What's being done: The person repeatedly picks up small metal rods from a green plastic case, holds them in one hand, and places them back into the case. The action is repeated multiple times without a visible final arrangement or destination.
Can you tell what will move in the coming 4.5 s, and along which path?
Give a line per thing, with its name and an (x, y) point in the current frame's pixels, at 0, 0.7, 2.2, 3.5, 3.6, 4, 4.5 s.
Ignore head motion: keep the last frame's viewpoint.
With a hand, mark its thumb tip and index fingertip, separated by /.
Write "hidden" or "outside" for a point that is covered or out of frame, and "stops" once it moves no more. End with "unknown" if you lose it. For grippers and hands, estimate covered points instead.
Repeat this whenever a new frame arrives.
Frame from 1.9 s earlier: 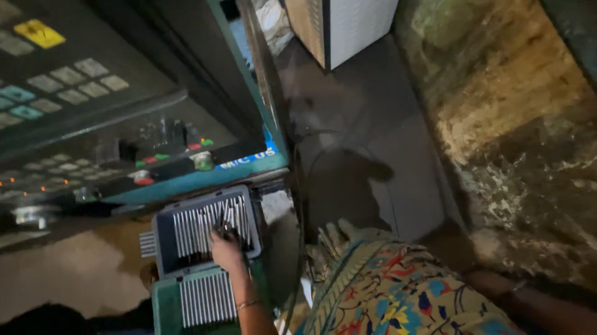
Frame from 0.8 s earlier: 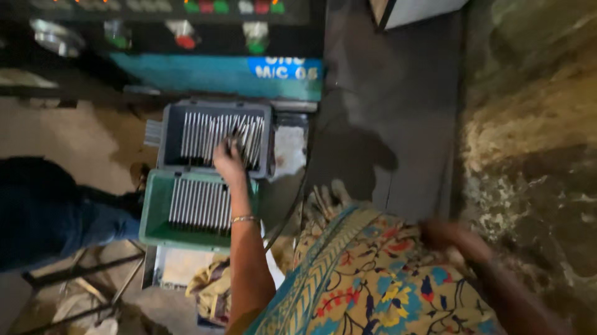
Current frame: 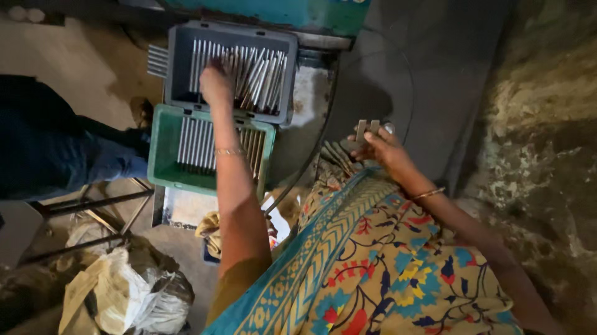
small notched metal gauge: (367, 132) (366, 135) (399, 130) (399, 129) (395, 124) (363, 133) (374, 140)
pair of steel rods: hidden hidden (366, 127) (410, 121) (418, 119) (417, 132) (396, 150)
left hand: (228, 59)/(222, 56) (242, 84)/(224, 85) (370, 125)/(389, 106) (380, 124)/(390, 112) (371, 121)/(391, 122) (362, 117)/(365, 130) (378, 122)/(379, 139)
right hand: (368, 136)/(358, 133) (366, 137)/(356, 134) (402, 132)/(409, 109) (399, 134)/(402, 137) (402, 129)/(405, 132) (408, 141)/(403, 140) (391, 159)/(400, 151)

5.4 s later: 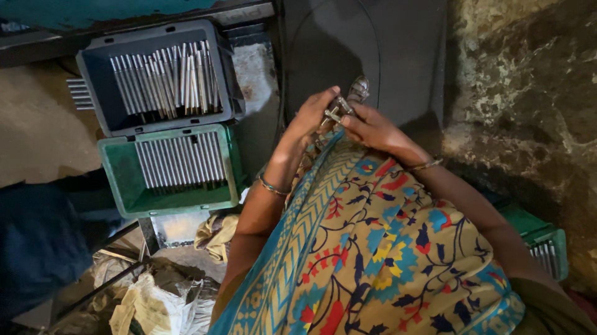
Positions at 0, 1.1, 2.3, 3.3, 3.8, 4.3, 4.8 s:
small notched metal gauge: (331, 111) (324, 107) (333, 116) (315, 106) (147, 80) (156, 84) (164, 73)
pair of steel rods: (343, 112) (343, 103) (335, 114) (328, 110) (141, 78) hidden hidden
left hand: (335, 88)/(339, 109) (318, 87)/(332, 101) (328, 89)/(338, 109) (305, 89)/(321, 93) (113, 60)/(138, 59) (131, 59)/(143, 71) (140, 56)/(158, 75)
right hand: (343, 121)/(343, 126) (353, 104)/(357, 99) (344, 120)/(346, 119) (343, 105)/(338, 96) (352, 111)/(347, 101) (351, 119)/(347, 108) (348, 124)/(343, 114)

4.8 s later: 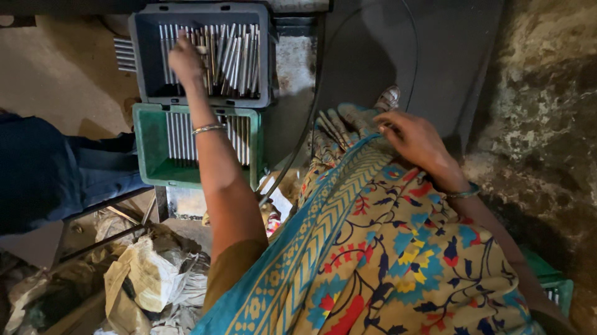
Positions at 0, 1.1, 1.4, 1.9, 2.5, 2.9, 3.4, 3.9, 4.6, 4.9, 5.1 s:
small notched metal gauge: (200, 50) hidden hidden hidden hidden hidden (235, 63) (230, 56) (249, 52) hidden hidden
left hand: (181, 30)/(194, 51) (217, 51)/(216, 32) (213, 43)/(211, 41) (211, 41)/(211, 41) (220, 50)/(225, 35) (226, 56)/(231, 39) (235, 58)/(219, 40) (239, 61)/(225, 43) (246, 50)/(248, 29) (242, 51)/(239, 47) (241, 51)/(247, 36)

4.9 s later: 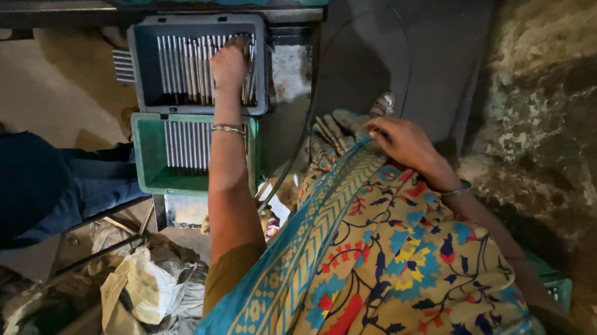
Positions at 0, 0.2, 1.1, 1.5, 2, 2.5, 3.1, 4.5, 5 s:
small notched metal gauge: hidden hidden hidden hidden hidden (241, 51) (207, 65) (335, 115) (343, 123)
small bunch of steel rods: hidden hidden hidden hidden hidden (239, 58) (232, 84) (383, 115) (365, 127)
left hand: (240, 60)/(237, 57) (239, 60)/(245, 45) (235, 56)/(243, 41) (241, 56)/(244, 42) (244, 45)/(249, 40) (251, 60)/(241, 47) (217, 59)/(222, 70) (334, 92)/(341, 105) (348, 97)/(351, 113)
right hand: (372, 135)/(367, 126) (373, 135)/(367, 125) (339, 172)/(332, 168) (344, 162)/(337, 157) (343, 159)/(336, 154) (343, 157)/(337, 153) (343, 153)/(337, 149) (372, 128)/(375, 117) (360, 140)/(367, 122)

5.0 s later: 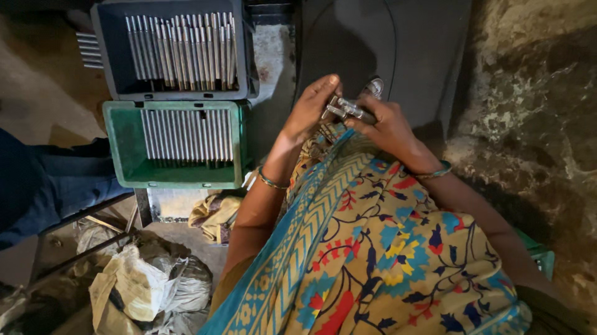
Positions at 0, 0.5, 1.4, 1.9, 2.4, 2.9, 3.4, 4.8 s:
small notched metal gauge: (330, 107) (334, 105) (335, 108) (331, 98) (331, 102) (270, 80) (206, 56) (220, 58)
small bunch of steel rods: (353, 111) (355, 107) (354, 107) (349, 108) (351, 107) (356, 86) (370, 80) (346, 95)
left hand: (334, 79)/(338, 97) (340, 80)/(345, 95) (348, 79)/(357, 91) (339, 69)/(338, 87) (336, 74)/(337, 91) (337, 94)/(347, 90) (181, 25)/(191, 32) (210, 41)/(215, 48)
right hand: (348, 125)/(354, 106) (349, 122)/(351, 118) (355, 118)/(352, 134) (348, 118)/(355, 107) (342, 122)/(352, 121) (350, 100)/(354, 100) (360, 91)/(356, 88) (342, 102)/(339, 101)

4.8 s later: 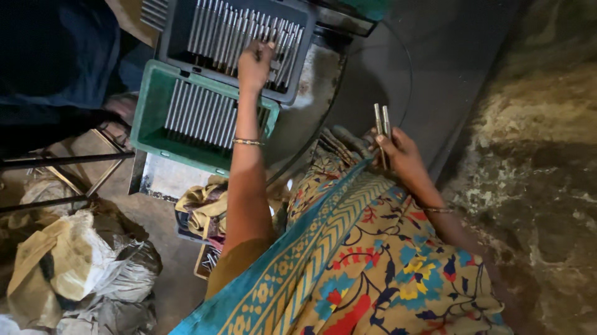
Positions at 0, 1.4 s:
small notched metal gauge: (271, 61) (362, 129)
left hand: (270, 44)/(269, 51) (377, 101)/(382, 113)
right hand: (379, 135)/(374, 134) (374, 142)/(384, 144)

